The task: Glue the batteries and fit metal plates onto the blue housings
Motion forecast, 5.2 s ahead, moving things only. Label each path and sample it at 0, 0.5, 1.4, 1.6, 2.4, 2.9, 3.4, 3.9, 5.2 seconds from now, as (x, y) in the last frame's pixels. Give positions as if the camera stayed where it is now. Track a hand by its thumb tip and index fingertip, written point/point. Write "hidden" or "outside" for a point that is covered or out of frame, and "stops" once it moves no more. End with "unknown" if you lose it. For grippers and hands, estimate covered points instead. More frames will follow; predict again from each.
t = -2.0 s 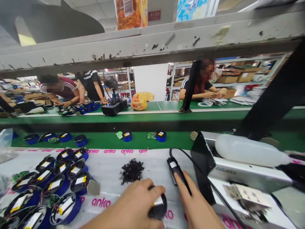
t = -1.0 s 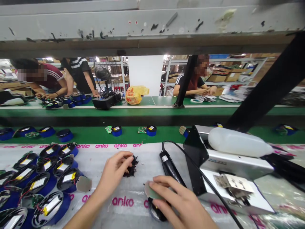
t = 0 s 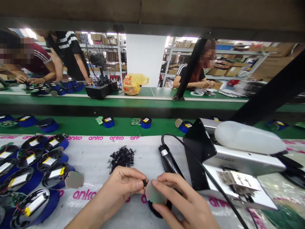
round blue housing with battery: (158, 206) (157, 206) (158, 202) (157, 202) (159, 205) (157, 207) (157, 205) (157, 199) (164, 212)
round metal plate: (155, 192) (155, 191) (161, 190) (163, 192) (159, 193) (155, 194) (156, 192) (165, 197) (153, 193)
left hand: (146, 184)/(146, 180) (148, 182)/(148, 181) (141, 166)/(141, 165) (135, 161)/(137, 162) (148, 183)/(148, 177) (149, 187)/(147, 181) (150, 188)/(150, 184) (165, 225)/(156, 170) (157, 199)/(153, 182)
right hand: (162, 200)/(153, 186) (160, 201)/(152, 186) (165, 197)/(154, 173) (169, 198)/(154, 174) (165, 200)/(154, 185) (162, 201)/(151, 184) (162, 199)/(151, 185) (169, 199)/(156, 182) (163, 213)/(151, 187)

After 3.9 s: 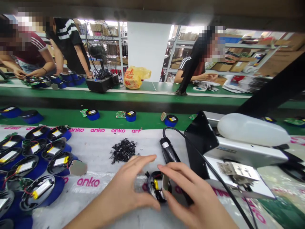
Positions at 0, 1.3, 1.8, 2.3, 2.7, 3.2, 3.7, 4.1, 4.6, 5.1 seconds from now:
round blue housing with battery: (157, 186) (164, 198) (163, 190) (163, 190) (163, 190) (163, 190) (163, 190) (163, 190) (163, 188) (163, 193)
round metal plate: (166, 184) (155, 180) (148, 174) (149, 176) (150, 177) (149, 179) (152, 180) (157, 183) (172, 186) (179, 202)
white plastic glue bottle: (251, 130) (251, 130) (249, 128) (259, 214) (249, 219) (252, 227) (245, 160) (242, 128) stops
left hand: (165, 209)/(157, 160) (158, 186)/(154, 171) (149, 165)/(146, 163) (148, 165)/(147, 166) (149, 165)/(148, 167) (150, 167)/(148, 167) (153, 170)/(149, 168) (154, 173)/(150, 170) (163, 194)/(159, 165) (168, 209)/(166, 178)
right hand: (170, 186)/(157, 170) (163, 198)/(153, 175) (242, 133)/(248, 111) outside/(226, 162) (263, 214)/(236, 180) outside/(253, 184) unknown

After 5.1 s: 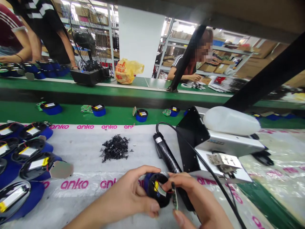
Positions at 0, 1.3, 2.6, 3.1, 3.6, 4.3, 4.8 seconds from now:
round metal plate: (174, 196) (157, 184) hidden hidden (162, 186) (162, 190) hidden
round black cover: hidden hidden hidden (257, 177) (230, 221) (183, 195) (161, 191)
left hand: (163, 204)/(160, 173) (156, 174)/(160, 169) unknown
right hand: (176, 201)/(173, 181) (164, 197)/(152, 185) outside/(297, 155) (254, 182)/(265, 184) outside/(241, 190) (182, 208)/(178, 175) (169, 205)/(161, 176)

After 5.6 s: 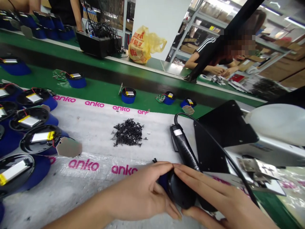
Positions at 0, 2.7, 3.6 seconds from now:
round blue housing with battery: (168, 182) (188, 187) (183, 188)
round black cover: (182, 188) (199, 197) (192, 191)
left hand: (179, 211)/(193, 178) (210, 202)/(203, 175) (202, 224)/(200, 181)

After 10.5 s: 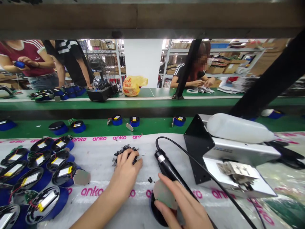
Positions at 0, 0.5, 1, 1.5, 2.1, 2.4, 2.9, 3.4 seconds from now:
round blue housing with battery: (161, 210) (161, 214) (160, 212) (165, 215) (169, 206) (168, 208) (165, 207) (160, 202)
round metal plate: (164, 194) (162, 198) (161, 199) (169, 203) (177, 208) (179, 209) hidden hidden
left hand: (137, 161)/(143, 161) (151, 184)/(150, 180) (153, 187)/(154, 184) (156, 201)/(158, 178) (168, 228)/(169, 190) (166, 221)/(166, 186) (168, 195)/(164, 188) (170, 200)/(169, 190)
right hand: (160, 200)/(159, 178) (161, 205)/(157, 184) (158, 206)/(153, 185) (169, 207)/(162, 188) (175, 216)/(171, 192) (175, 220)/(173, 195) unknown

